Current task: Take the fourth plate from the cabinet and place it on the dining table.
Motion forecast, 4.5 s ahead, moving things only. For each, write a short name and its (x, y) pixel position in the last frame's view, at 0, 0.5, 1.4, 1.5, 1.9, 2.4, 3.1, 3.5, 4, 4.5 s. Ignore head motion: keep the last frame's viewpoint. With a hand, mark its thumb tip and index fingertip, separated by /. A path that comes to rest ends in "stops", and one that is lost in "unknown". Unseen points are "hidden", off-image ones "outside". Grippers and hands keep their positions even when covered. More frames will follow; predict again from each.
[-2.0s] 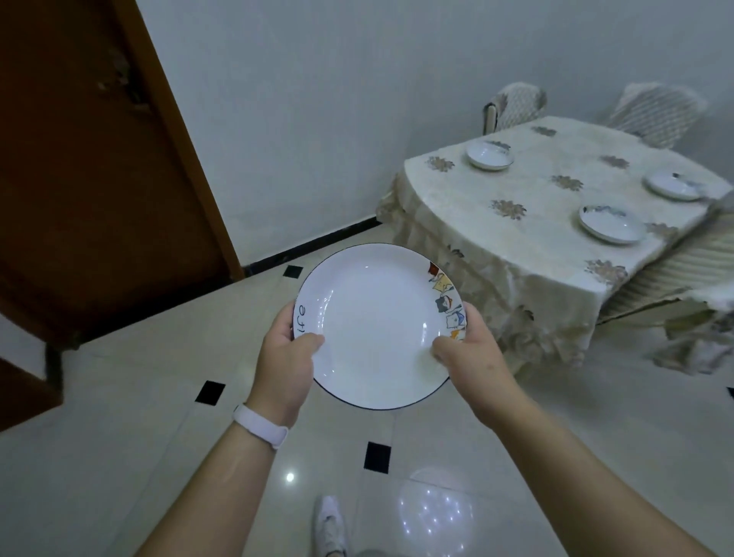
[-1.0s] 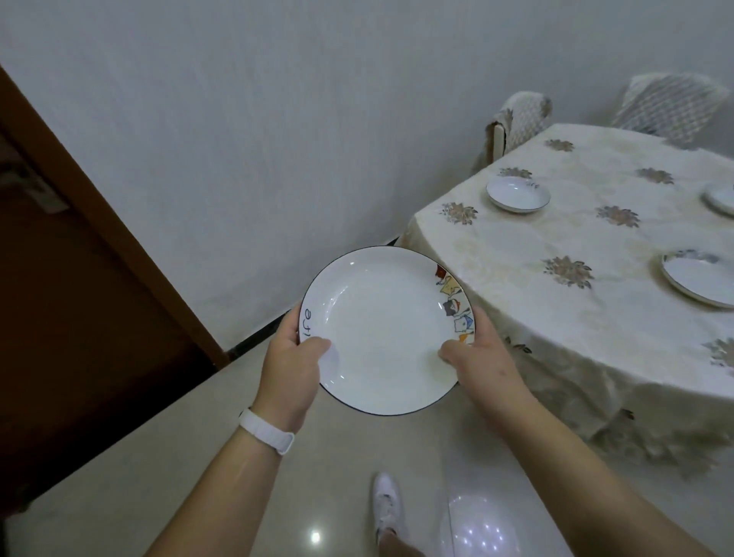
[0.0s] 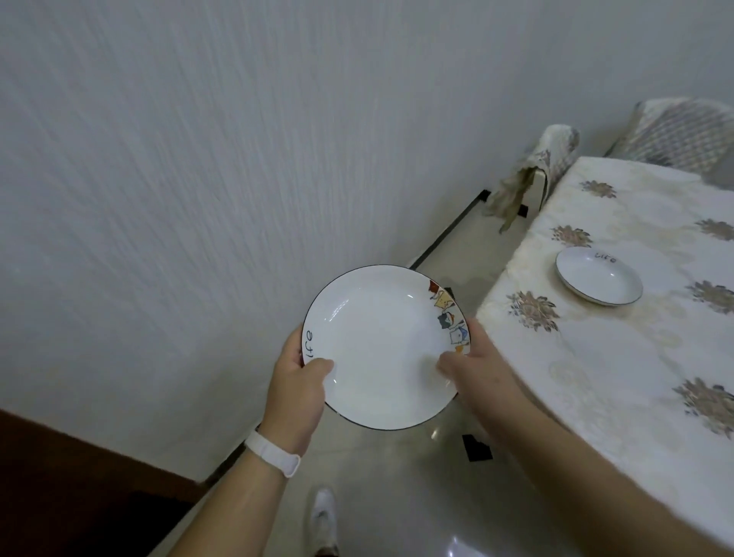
white plate with cartoon print: (385, 347) (376, 248) (496, 145) (506, 145) (531, 124) (559, 108) (631, 140) (629, 173) (619, 196) (621, 193)
left hand: (330, 367)/(336, 324) (332, 253)/(344, 222) (464, 145)/(476, 125) (475, 141)/(488, 123) (502, 121)/(518, 104) (539, 101)/(558, 86) (608, 132)/(633, 121) (616, 157)/(638, 154) (604, 185)/(624, 183) (612, 180)/(622, 182)
right hand: (442, 366)/(431, 322) (421, 274)/(420, 236) (523, 163)/(532, 140) (532, 167)/(543, 147) (549, 144)/(563, 118) (566, 126)/(583, 117) (634, 155)/(654, 153) (622, 190)/(646, 195) (613, 207)/(635, 214) (622, 204)/(636, 214)

